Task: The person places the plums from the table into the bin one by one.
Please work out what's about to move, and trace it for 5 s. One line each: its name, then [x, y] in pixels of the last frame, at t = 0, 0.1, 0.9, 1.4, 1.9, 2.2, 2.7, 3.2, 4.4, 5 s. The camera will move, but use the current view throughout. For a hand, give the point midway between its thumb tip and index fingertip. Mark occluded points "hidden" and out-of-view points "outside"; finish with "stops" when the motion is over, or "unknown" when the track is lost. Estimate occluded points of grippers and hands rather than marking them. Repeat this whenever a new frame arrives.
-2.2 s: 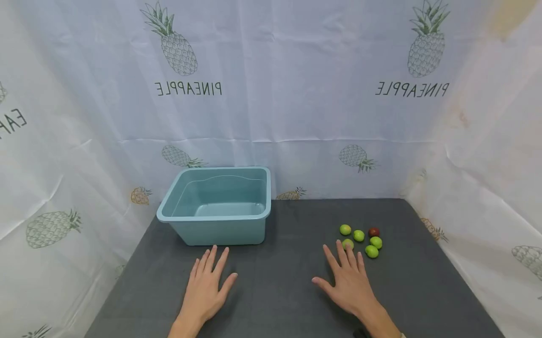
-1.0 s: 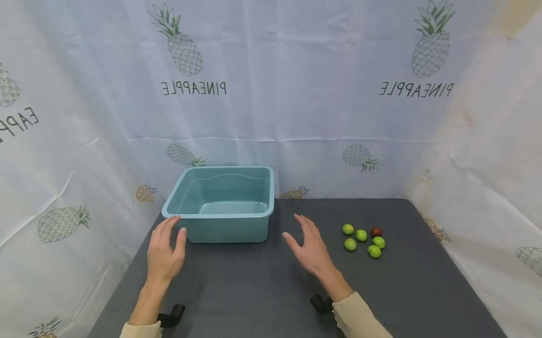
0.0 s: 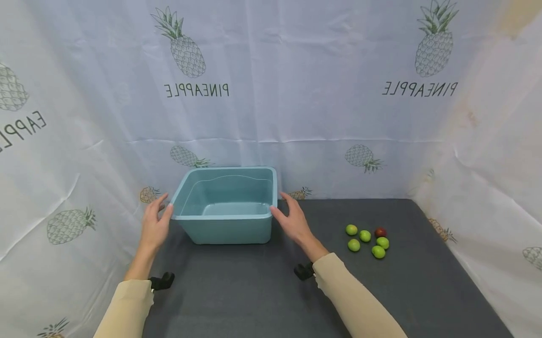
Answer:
light blue plastic bin: [225, 206] [225, 206] [226, 205] [233, 210] [240, 213] [244, 216] [250, 220] [256, 223] [275, 232] [282, 237]
left hand: [164, 200] [165, 199] [174, 197] [180, 203] [186, 206] [189, 209] [195, 213] [201, 217] [218, 228] [223, 235]
right hand: [275, 200] [274, 198] [272, 196] [279, 200] [288, 204] [293, 207] [302, 212] [308, 216] [332, 230] [343, 236]

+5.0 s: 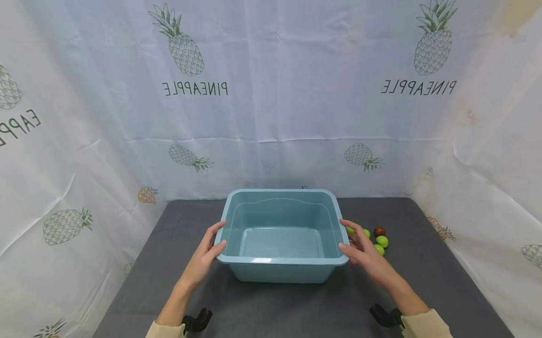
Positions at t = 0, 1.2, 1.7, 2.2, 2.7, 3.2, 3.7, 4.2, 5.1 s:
green plum: [379, 250] [379, 250] [379, 250] [379, 250] [379, 250] [377, 249] [376, 250] [376, 248] [373, 231]
right hand: [343, 235] [356, 238] [373, 233] [380, 239] [381, 250] [379, 254] [375, 255] [375, 252] [369, 232]

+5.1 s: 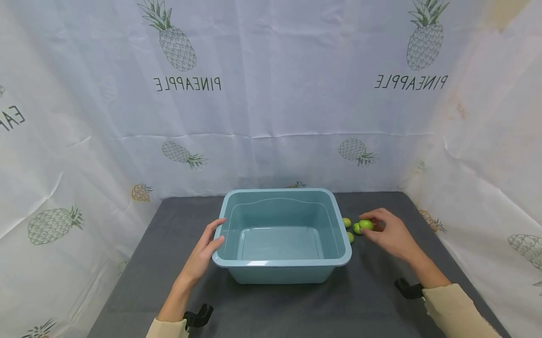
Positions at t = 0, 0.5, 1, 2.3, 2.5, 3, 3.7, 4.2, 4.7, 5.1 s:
green plum: [366, 225] [360, 213] [343, 203] [278, 200] [271, 202] [257, 218] [253, 233] [258, 242] stops
right hand: [363, 227] [355, 215] [339, 206] [273, 207] [266, 209] [254, 225] [250, 238] [250, 230] [267, 207] [298, 199]

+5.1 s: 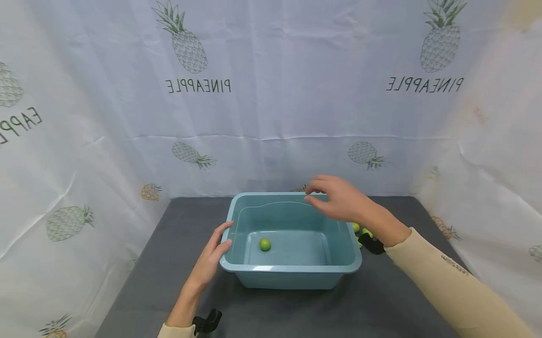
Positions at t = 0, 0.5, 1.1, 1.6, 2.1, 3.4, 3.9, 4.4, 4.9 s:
green plum: [385, 240] [385, 240] [385, 240] [385, 240] [385, 240] [383, 237] [383, 230] [376, 221] [364, 213]
right hand: [307, 202] [340, 205] [370, 216] [382, 229] [390, 237] [383, 240] [382, 232] [375, 224] [363, 217]

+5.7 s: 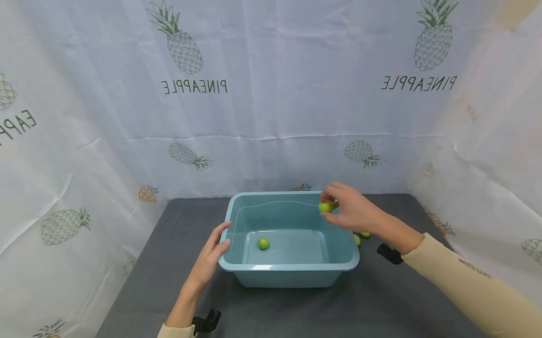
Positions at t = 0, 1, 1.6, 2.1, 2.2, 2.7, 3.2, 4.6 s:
green plum: [325, 207] [283, 207] [269, 219] [264, 228] [265, 230] [281, 238] stops
right hand: [324, 213] [282, 214] [270, 226] [265, 235] [265, 237] [268, 238] [278, 211] [355, 210]

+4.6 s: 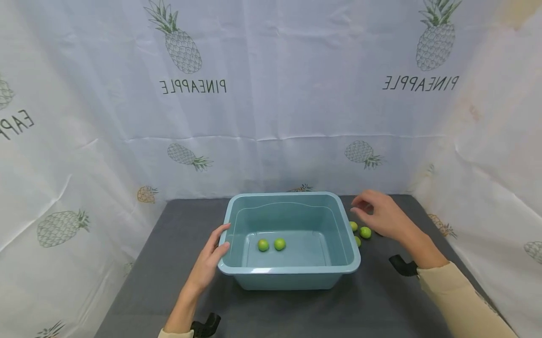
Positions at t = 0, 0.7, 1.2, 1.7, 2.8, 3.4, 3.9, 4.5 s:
green plum: [365, 232] [365, 232] [365, 232] [365, 232] [364, 233] [365, 231] [366, 227] [366, 215]
right hand: [355, 211] [375, 216] [371, 228] [367, 233] [364, 236] [364, 233] [365, 229] [364, 218]

